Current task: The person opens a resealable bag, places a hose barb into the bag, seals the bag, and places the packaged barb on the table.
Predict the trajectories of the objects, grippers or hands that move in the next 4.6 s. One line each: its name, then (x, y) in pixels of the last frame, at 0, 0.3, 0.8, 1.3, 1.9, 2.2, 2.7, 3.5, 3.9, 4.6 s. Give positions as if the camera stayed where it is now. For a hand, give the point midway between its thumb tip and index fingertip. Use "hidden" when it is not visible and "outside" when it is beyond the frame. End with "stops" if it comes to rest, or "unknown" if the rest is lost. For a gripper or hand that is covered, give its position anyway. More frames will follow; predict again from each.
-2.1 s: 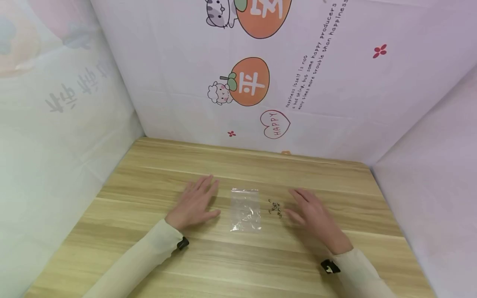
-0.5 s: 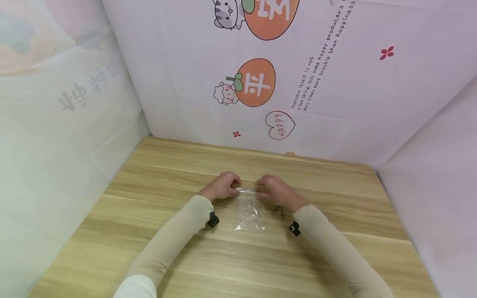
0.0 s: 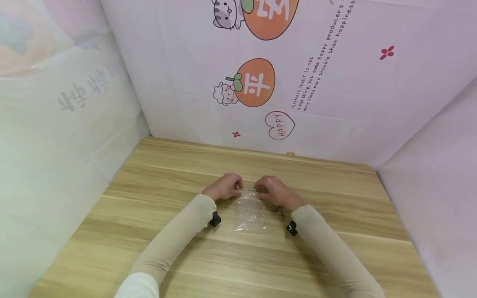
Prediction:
clear resealable plastic bag: (250, 210) (250, 210) (249, 209) (247, 210) (243, 210) (242, 211) (240, 213) (243, 210) (245, 207) (250, 204)
left hand: (247, 192) (246, 193) (247, 192) (249, 189) (255, 194) (255, 191) (255, 194) (256, 200) (260, 196) (263, 195)

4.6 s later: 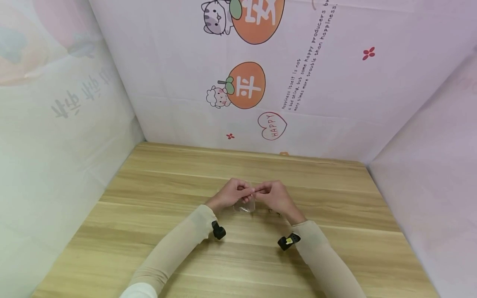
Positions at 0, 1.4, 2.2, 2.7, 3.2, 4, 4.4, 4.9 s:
clear resealable plastic bag: (246, 204) (250, 200) (250, 200) (250, 200) (250, 196) stops
left hand: (258, 194) (258, 193) (256, 194) (252, 194) (244, 195) (256, 191) stops

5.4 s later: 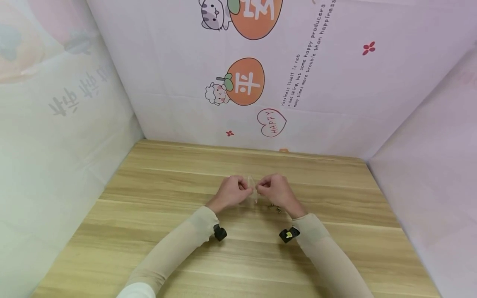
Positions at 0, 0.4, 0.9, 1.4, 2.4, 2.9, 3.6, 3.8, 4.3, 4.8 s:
right hand: (261, 188) (260, 188) (261, 189) (263, 191) (263, 193) (265, 189) (276, 192) (274, 197) stops

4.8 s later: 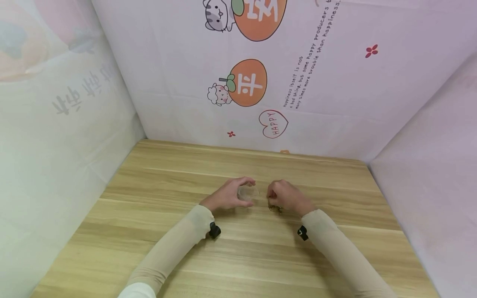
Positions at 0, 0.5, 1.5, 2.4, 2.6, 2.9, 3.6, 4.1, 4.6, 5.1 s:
small dark hose barb: (268, 198) (268, 195) (259, 185) hidden hidden hidden hidden hidden hidden hidden
right hand: (274, 200) (275, 196) (267, 187) (261, 185) (267, 186) (276, 191) (286, 210) (286, 218) stops

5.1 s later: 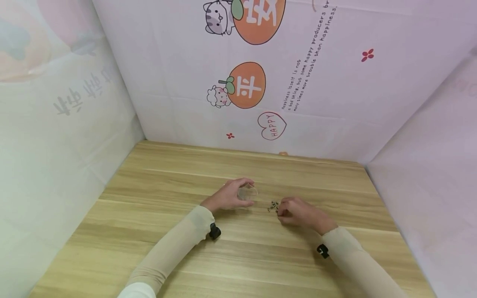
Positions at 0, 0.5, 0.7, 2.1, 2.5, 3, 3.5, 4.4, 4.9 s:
small dark hose barb: (279, 215) (281, 214) (282, 213) (264, 189) (254, 185) (250, 186) hidden hidden hidden
right hand: (284, 219) (287, 217) (290, 216) (271, 190) (261, 187) (256, 188) (268, 190) (282, 202) (281, 205)

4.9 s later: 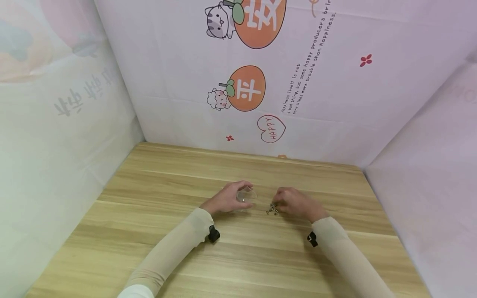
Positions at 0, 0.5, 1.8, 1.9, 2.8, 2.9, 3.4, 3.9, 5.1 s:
small dark hose barb: (274, 204) (274, 204) (273, 195) (271, 194) (248, 191) (247, 191) hidden hidden hidden
right hand: (280, 208) (279, 208) (280, 198) (278, 196) (254, 193) (253, 193) (260, 191) (275, 200) (278, 217)

